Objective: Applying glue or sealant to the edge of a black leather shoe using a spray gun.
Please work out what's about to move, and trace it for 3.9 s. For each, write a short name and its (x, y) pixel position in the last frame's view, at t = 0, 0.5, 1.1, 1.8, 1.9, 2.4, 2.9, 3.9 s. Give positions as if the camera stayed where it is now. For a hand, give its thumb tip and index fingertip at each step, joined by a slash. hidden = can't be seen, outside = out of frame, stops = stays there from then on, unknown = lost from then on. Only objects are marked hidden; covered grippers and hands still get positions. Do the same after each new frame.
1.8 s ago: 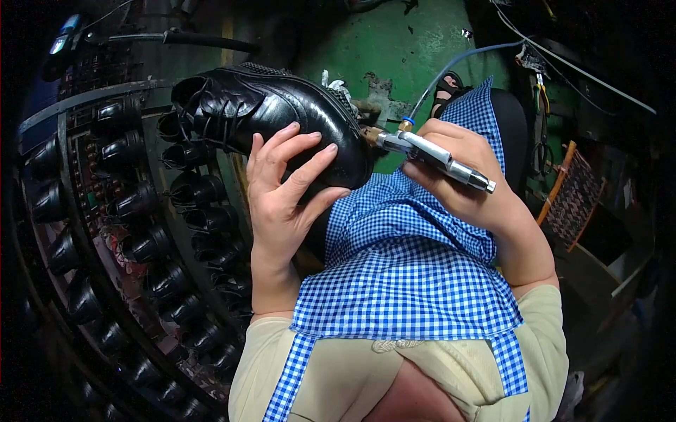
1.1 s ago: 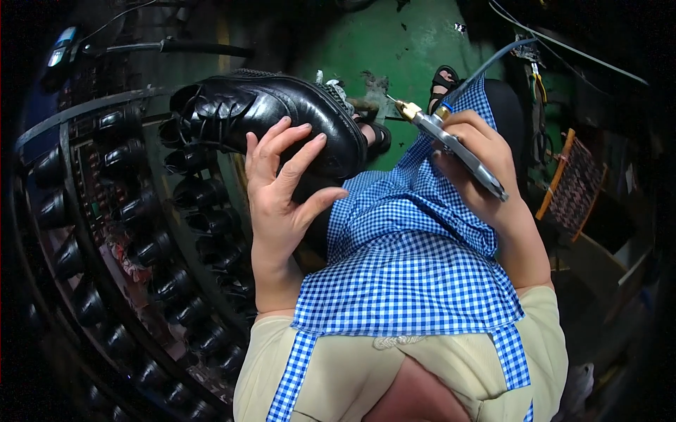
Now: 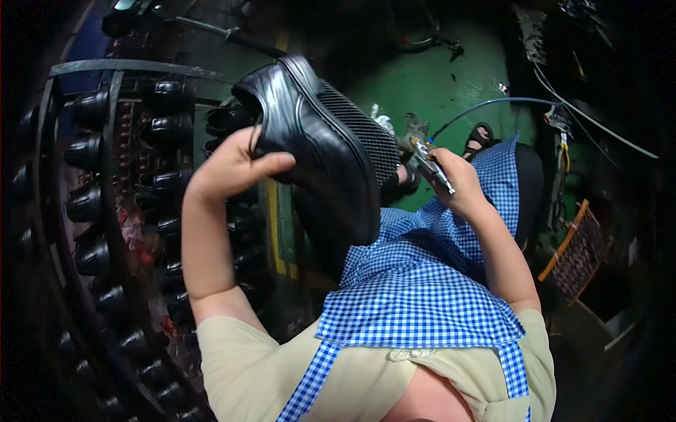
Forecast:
black leather shoe: (315, 142) (289, 181) (283, 182) (265, 148) (269, 160) (257, 171) (205, 155) (39, 244)
metal spray gun with blue hose: (431, 166) (409, 166) (435, 171) (441, 167) (441, 168) (441, 166) (441, 141) (439, 128)
left hand: (294, 160)/(296, 151) (287, 212)/(285, 202) (284, 252)/(281, 249) (219, 191)/(246, 170) (224, 194)/(246, 173) (221, 209)/(232, 188) (190, 229)/(217, 196) unknown
right hand: (428, 173)/(429, 157) (409, 175)/(404, 161) (426, 176)/(431, 166) (431, 173)/(433, 166) (434, 175)/(434, 168) (429, 176)/(431, 167) (432, 146)/(436, 144) (434, 132)/(435, 134)

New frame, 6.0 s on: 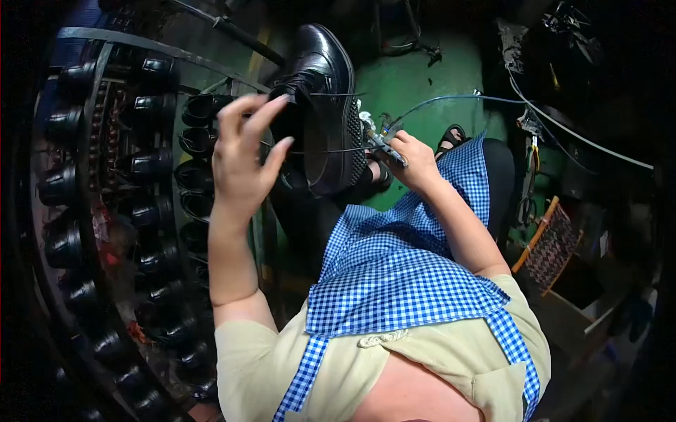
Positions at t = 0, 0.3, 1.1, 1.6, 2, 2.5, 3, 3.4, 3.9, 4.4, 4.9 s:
black leather shoe: (322, 105) (322, 105) (314, 116) (313, 115) (320, 117) (352, 115) stops
metal spray gun with blue hose: (382, 146) (389, 148) (419, 163) (412, 154) (415, 203) (377, 211) (337, 125) outside outside outside outside
left hand: (282, 139)/(279, 100) (313, 137)/(333, 114) (305, 203)/(315, 185) (305, 206)/(313, 190) (303, 211)/(308, 189) (332, 228)/(342, 159) (317, 122)/(331, 77) outside unknown
right hand: (381, 156)/(391, 151) (382, 157)/(392, 151) (400, 176)/(409, 169) (392, 170)/(402, 165) (414, 209)/(420, 179) (387, 220)/(401, 191) (567, 167)/(574, 158) (625, 137)/(618, 121) (613, 115)/(607, 101) (581, 139)/(586, 138) (612, 171)/(608, 165)

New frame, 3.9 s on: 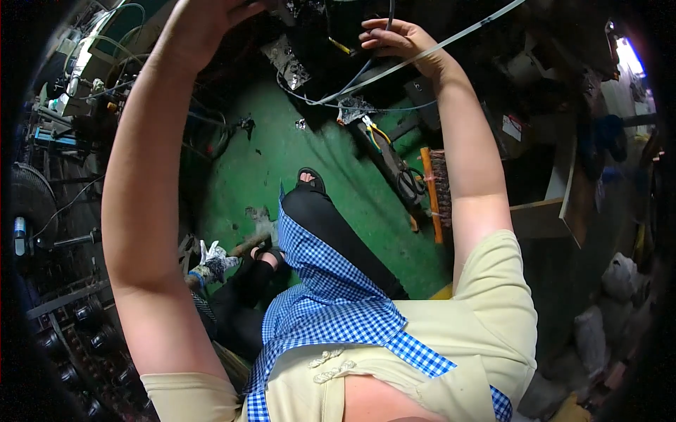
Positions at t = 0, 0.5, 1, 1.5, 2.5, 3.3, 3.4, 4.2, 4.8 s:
metal spray gun with blue hose: (107, 158) (108, 184) (89, 236) (104, 204) (262, 49) (126, 308) (116, 286) (291, 170) (440, 203)
left hand: outside (73, 195)/(90, 144) (66, 250)/(73, 208) (74, 214)/(84, 188) unknown
right hand: (373, 32)/(364, 24) (397, 74)/(405, 66) (452, 65)/(443, 65) (488, 155)/(474, 153) (424, 187)/(402, 190) (421, 130)/(422, 126) (451, 144)/(450, 139) (532, 301)/(526, 276) (543, 168)/(551, 105)

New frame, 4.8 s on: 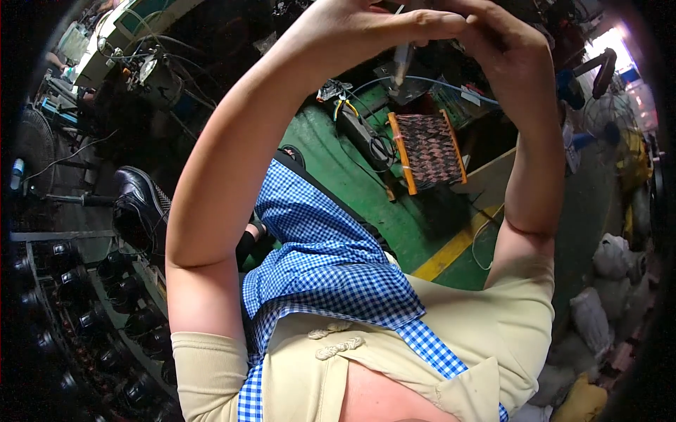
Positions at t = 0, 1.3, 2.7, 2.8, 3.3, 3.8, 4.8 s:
metal spray gun with blue hose: (404, 51) (596, 156) (355, 108) (355, 109) (346, 144) (283, 166) (178, 297)
left hand: (439, 5)/outside (385, 127)/(371, 125) (358, 119)/(351, 102) (357, 121)/(355, 107) (342, 132)/(338, 126) (272, 154)/(277, 145) (150, 306)/(150, 298)
right hand: (451, 17)/outside (625, 184)/(617, 163) (360, 114)/(357, 105) (360, 115)/(356, 103) (356, 152)/(359, 139) (417, 114)/(422, 104) (413, 180)/(413, 183)

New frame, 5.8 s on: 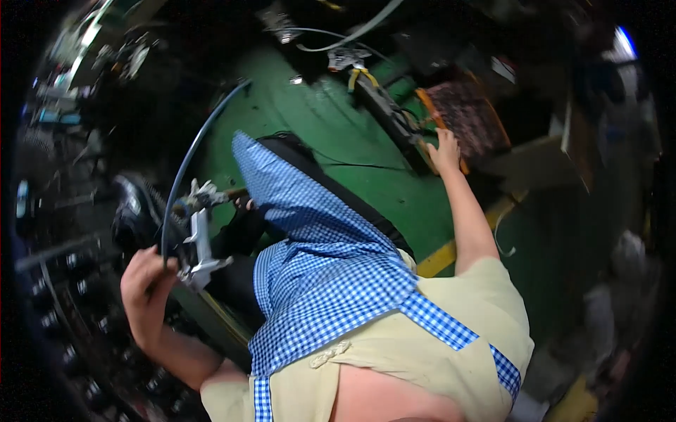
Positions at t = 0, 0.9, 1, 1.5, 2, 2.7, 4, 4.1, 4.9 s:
metal spray gun with blue hose: (199, 255) (218, 228) (229, 168) (228, 194) (234, 206) (208, 245) (221, 244) (229, 237) (225, 221)
left hand: (173, 275)/(170, 261) (138, 267)/(128, 242) (141, 277)/(128, 267) (188, 270)/(171, 270) (240, 311)/(225, 281) (231, 264)/(201, 240) (212, 272)/(207, 243) (230, 265)/(222, 236) (238, 246)/(216, 199)
right hand: (428, 147)/(436, 132) (226, 225)/(210, 214) (230, 189)/(226, 174) (231, 201)/(226, 188) (242, 208)/(229, 198) (272, 193)/(256, 163) (414, 204)/(425, 203) (414, 202)/(427, 200) (253, 224)/(215, 181)

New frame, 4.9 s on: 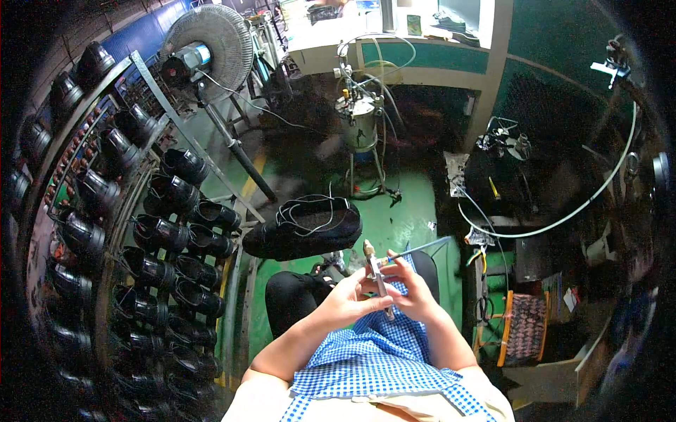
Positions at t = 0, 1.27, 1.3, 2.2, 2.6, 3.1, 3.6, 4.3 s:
metal spray gun with blue hose: (378, 280) (387, 254) (383, 256) (367, 261) (347, 277) (384, 224) (376, 224) (361, 267)
left hand: (389, 300)/(391, 264) (332, 299)/(290, 257) (323, 293)/(284, 254) (279, 263)/(282, 256) (279, 290)/(286, 270) (284, 298)/(292, 276) (291, 301)/(297, 283) (293, 294)/(308, 277)
right hand: (382, 296)/(389, 252) (374, 259)/(377, 257) (372, 260)/(376, 257) (363, 267)/(371, 261) (349, 284)/(350, 274) (371, 228)/(378, 233) (359, 232)/(365, 230) (351, 274)/(355, 268)

